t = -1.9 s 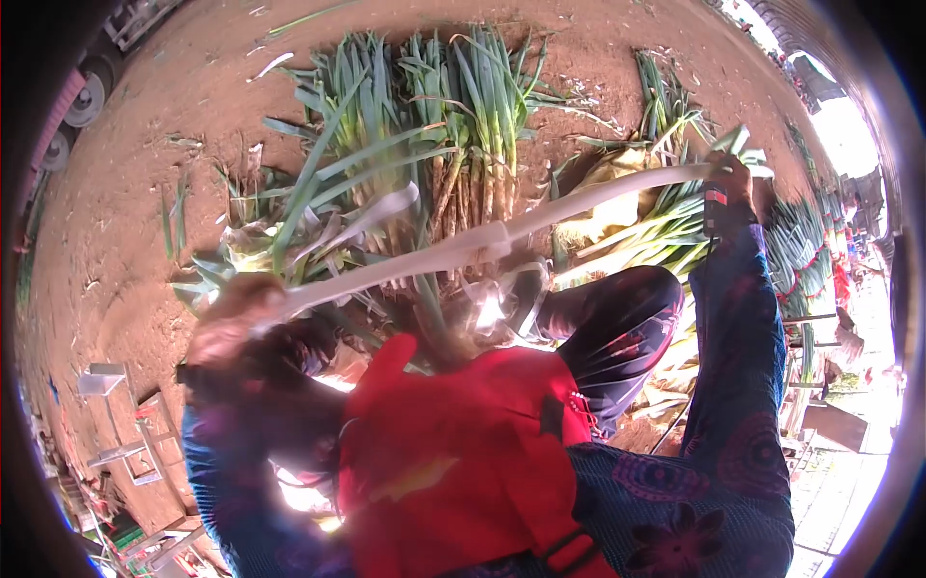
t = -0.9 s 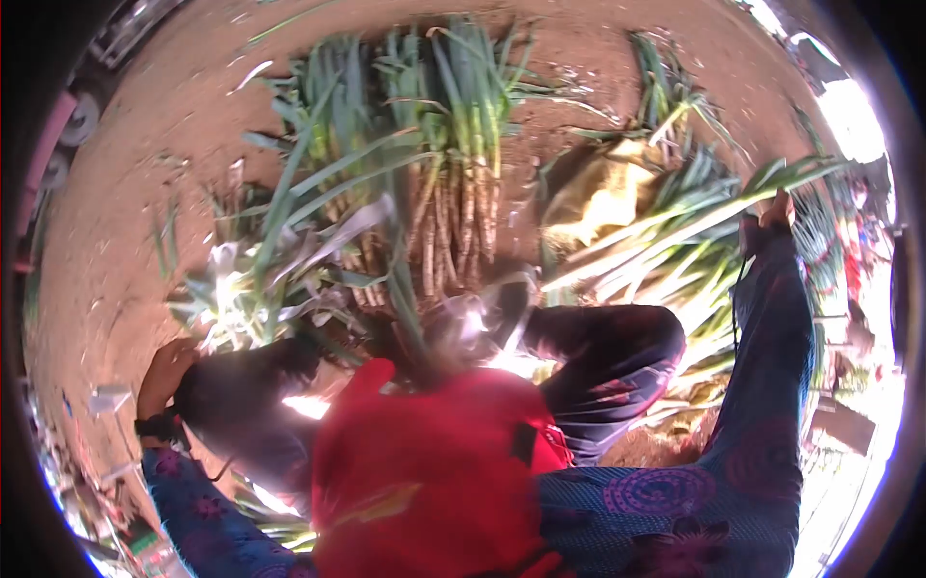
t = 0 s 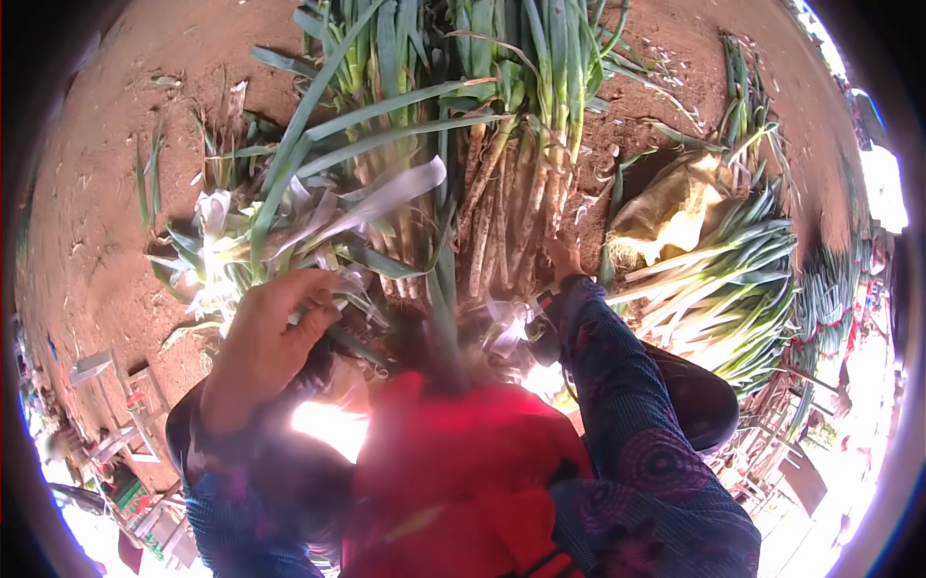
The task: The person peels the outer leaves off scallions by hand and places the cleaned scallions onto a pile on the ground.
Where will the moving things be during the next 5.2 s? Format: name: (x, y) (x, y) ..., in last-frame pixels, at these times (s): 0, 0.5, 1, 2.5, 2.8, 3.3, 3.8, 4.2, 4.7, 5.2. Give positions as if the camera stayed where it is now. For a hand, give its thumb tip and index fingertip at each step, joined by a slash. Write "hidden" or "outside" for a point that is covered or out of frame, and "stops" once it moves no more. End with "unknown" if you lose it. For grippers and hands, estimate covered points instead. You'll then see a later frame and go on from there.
large scallion with green leaves: (551, 133) (534, 142) (201, 499) outside outside hidden hidden outside (703, 564) (707, 562)
green outer scallion leaf: hidden hidden hidden hidden hidden hidden (191, 332) (430, 191) (549, 237) (585, 227)
left hand: (330, 312)/(333, 280) (339, 326)/(346, 294) (358, 326)/(357, 300) (325, 253)/(339, 239) (549, 270)/(552, 260) (77, 408)/(139, 134) (559, 371)/(527, 249) (527, 339)/(522, 305) (575, 311)/(572, 301) (577, 300)/(584, 275)
right hand: (543, 239)/(544, 239) (533, 195)/(512, 203) (478, 236)/(443, 237) (607, 515)/(587, 502) (591, 569)/(582, 540) (549, 492)/(540, 486) (583, 334)/(575, 144) (717, 215)/(670, 179) (701, 228)/(656, 193) (762, 268)/(714, 218)

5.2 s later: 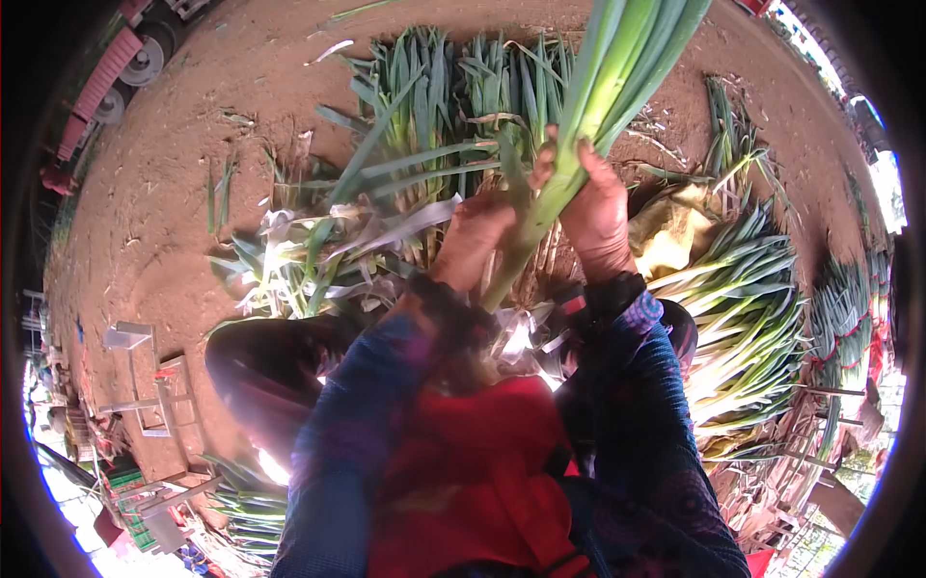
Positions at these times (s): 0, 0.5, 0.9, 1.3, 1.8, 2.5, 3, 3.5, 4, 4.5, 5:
large scallion with green leaves: (547, 210) (560, 230) (587, 261) (630, 267) (608, 218) (563, 189) (572, 208) (573, 217) (580, 227) (622, 225) (566, 178)
green outer scallion leaf: (514, 173) (527, 200) (533, 218) (453, 254) (295, 241) hidden hidden hidden hidden hidden hidden
outer scallion leaf with pale sheath: hidden hidden hidden hidden hidden hidden hidden (508, 244) (355, 241) (274, 291) hidden
left hand: (516, 216)/(524, 208) (532, 235)/(544, 242) (544, 265)/(552, 270) (444, 214)/(457, 215) (231, 230)/(235, 237) (487, 222)/(493, 186) (526, 254)/(515, 230) (528, 263)/(518, 245) (339, 200)/(342, 205) (182, 281)/(171, 279) (453, 158)/(448, 125)
right hand: (589, 142)/(554, 131) (648, 149)/(596, 149) (707, 199)/(660, 213) (764, 229)/(752, 212) (755, 189)/(729, 160) (659, 149)/(629, 141) (651, 146)/(621, 140) (651, 152)/(623, 148) (669, 160)/(645, 161) (728, 192)/(709, 184) (671, 166)/(645, 152)

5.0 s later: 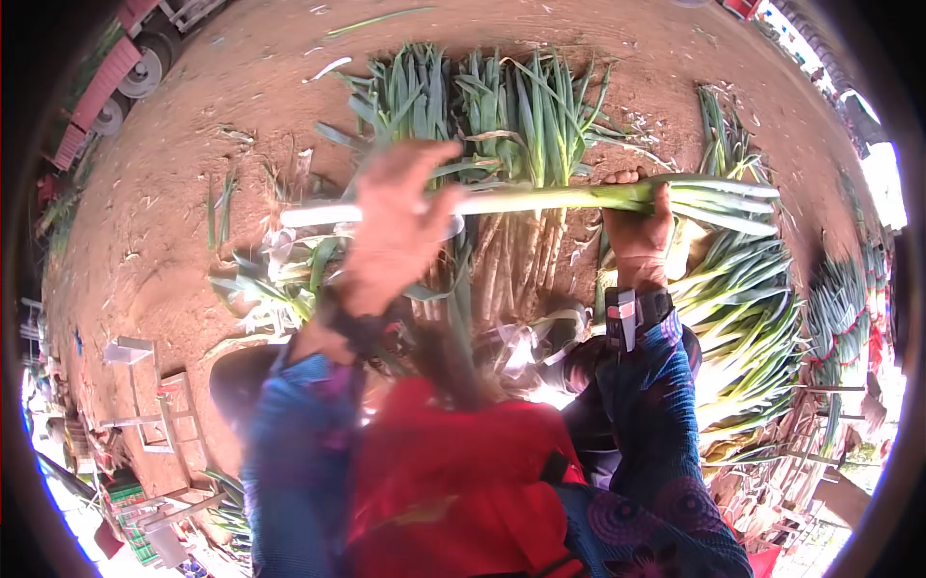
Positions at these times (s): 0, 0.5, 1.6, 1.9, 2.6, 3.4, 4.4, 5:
large scallion with green leaves: (567, 198) (570, 218) (546, 209) (559, 203) (547, 199) (538, 222) (587, 214) (534, 254)
left hand: (464, 184)/(458, 152) (471, 196)/(470, 196) (476, 257)/(466, 228) (485, 261)/(481, 270) (564, 215)/(544, 185) (518, 216)/(506, 207) (472, 322)/(466, 320) (391, 396)/(395, 400)
right hand: (667, 183)/(642, 171) (665, 181)/(639, 175) (646, 178)/(618, 168) (645, 175)/(614, 155) (597, 185)/(580, 173) (586, 197)/(577, 185) (641, 180)/(623, 168) (620, 201)/(612, 193)

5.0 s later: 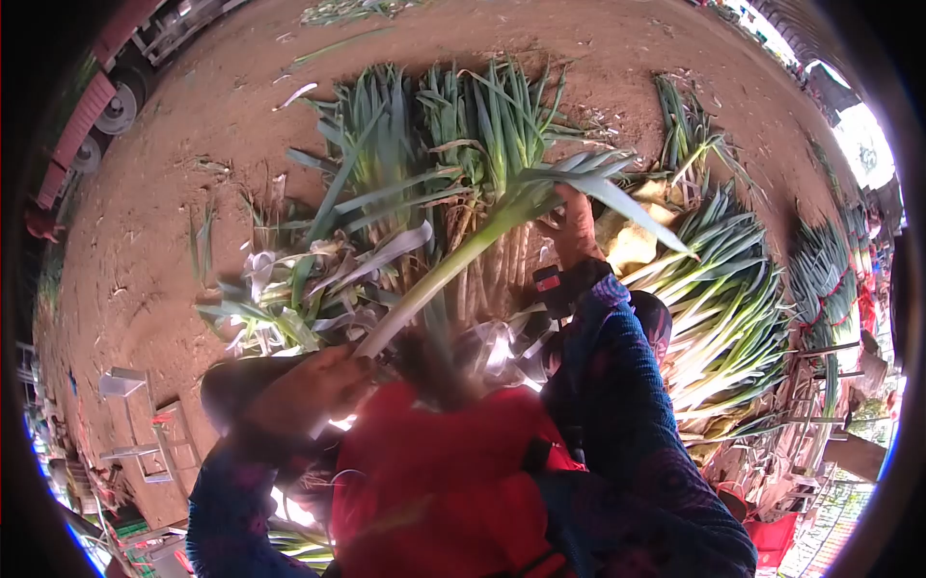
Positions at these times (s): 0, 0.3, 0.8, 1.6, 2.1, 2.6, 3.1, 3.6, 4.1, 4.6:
large scallion with green leaves: (485, 238) (461, 283) (454, 297) (718, 175) hidden hidden hidden hidden hidden hidden
left hand: (363, 378)/(368, 385) (364, 377)/(369, 402) (371, 400)/(373, 415) (437, 395)/(434, 402) (514, 311)/(520, 309) (393, 158)/(391, 149) (363, 185)/(353, 177) (393, 226)/(395, 204) (411, 226)/(413, 213) (340, 201)/(345, 192)
right hand: (566, 184)/(561, 180) (543, 226)/(553, 208) (465, 271)/(445, 281) (768, 139)/(751, 129) (673, 201)/(649, 193) (430, 274)/(414, 272) (363, 330)/(359, 317) (364, 355)/(371, 337) (356, 354)/(352, 346) (362, 329)/(360, 324)

